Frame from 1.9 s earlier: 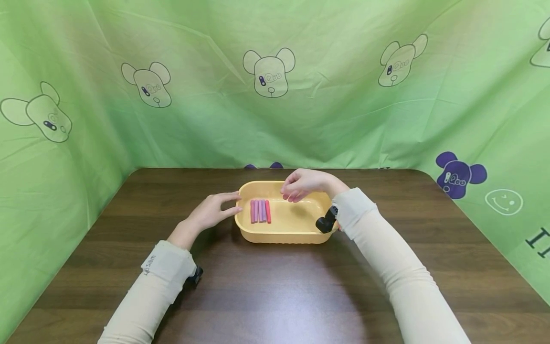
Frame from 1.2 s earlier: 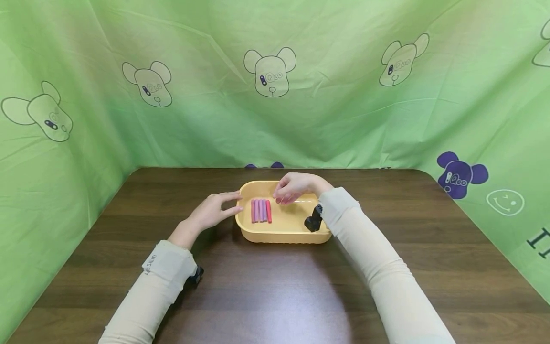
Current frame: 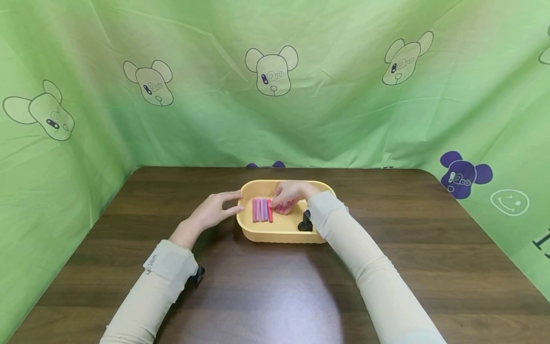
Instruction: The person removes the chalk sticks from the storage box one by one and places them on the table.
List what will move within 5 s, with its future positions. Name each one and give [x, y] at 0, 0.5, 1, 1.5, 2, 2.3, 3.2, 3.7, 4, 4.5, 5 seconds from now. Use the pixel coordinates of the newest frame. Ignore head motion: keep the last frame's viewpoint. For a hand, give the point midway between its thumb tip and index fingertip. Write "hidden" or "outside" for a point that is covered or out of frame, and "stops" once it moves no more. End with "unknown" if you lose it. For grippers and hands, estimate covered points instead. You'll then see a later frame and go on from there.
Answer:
red chalk stick: [271, 211] [271, 211] [271, 211] [271, 211] [271, 211] [272, 211] [277, 200] [284, 198] [289, 197] [296, 198] [305, 198]
right hand: [287, 208] [285, 209] [285, 209] [286, 209] [285, 210] [286, 210] [293, 201] [300, 198] [304, 198] [312, 198] [321, 199]

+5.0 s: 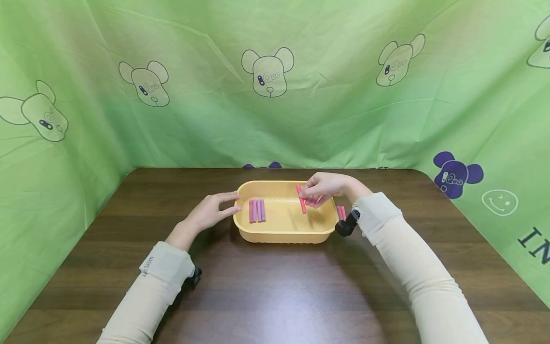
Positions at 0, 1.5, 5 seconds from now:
red chalk stick: [302, 199] [337, 201] [348, 216]
right hand: [317, 199] [353, 203] [324, 194]

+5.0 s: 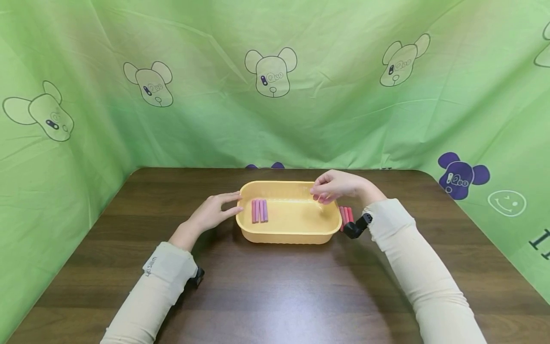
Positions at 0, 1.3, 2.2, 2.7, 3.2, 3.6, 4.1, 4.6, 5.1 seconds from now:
purple chalk stick: [266, 211] [266, 211] [266, 211] [266, 211] [266, 211] [266, 212] [267, 210] [269, 203] [275, 198]
right hand: [327, 195] [298, 194] [287, 203] [282, 210] [281, 209] [281, 210] [282, 210] [285, 205] [290, 199]

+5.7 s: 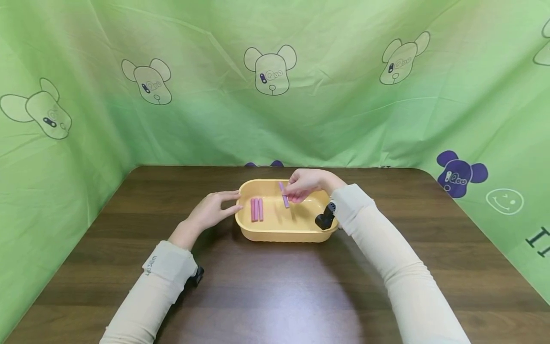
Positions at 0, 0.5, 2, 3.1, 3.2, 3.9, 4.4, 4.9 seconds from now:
purple chalk stick: [284, 196] [295, 195] [332, 199] [356, 214] stops
right hand: [300, 195] [311, 196] [348, 202] [372, 216] [372, 216] [370, 216] [349, 200] [323, 194]

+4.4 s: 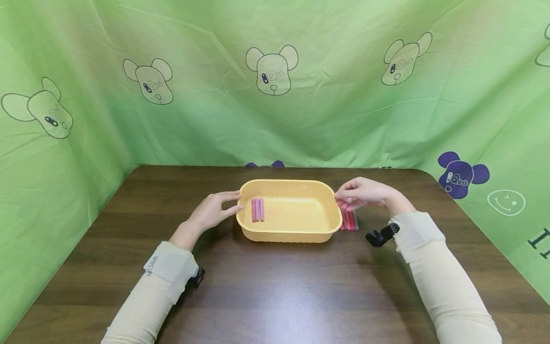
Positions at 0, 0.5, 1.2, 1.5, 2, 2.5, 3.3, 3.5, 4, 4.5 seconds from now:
right hand: [351, 201] [324, 194] [297, 194] [291, 196] [285, 198] [282, 202] [278, 208] stops

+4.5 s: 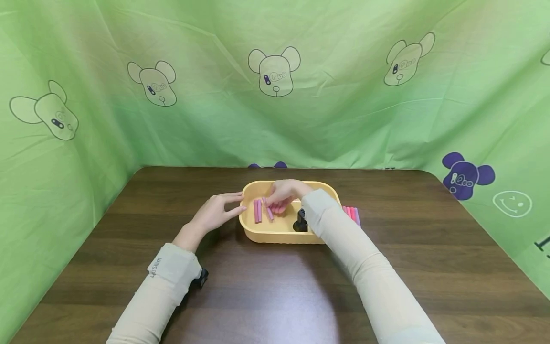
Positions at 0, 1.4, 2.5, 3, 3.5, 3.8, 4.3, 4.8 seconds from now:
light pink chalk stick: [268, 209] [288, 196] [316, 197] [330, 198] [346, 199] [352, 203] [361, 209] [365, 217]
right hand: [282, 207] [303, 195] [330, 196] [347, 199] [361, 200] [368, 203] [377, 211] [380, 218]

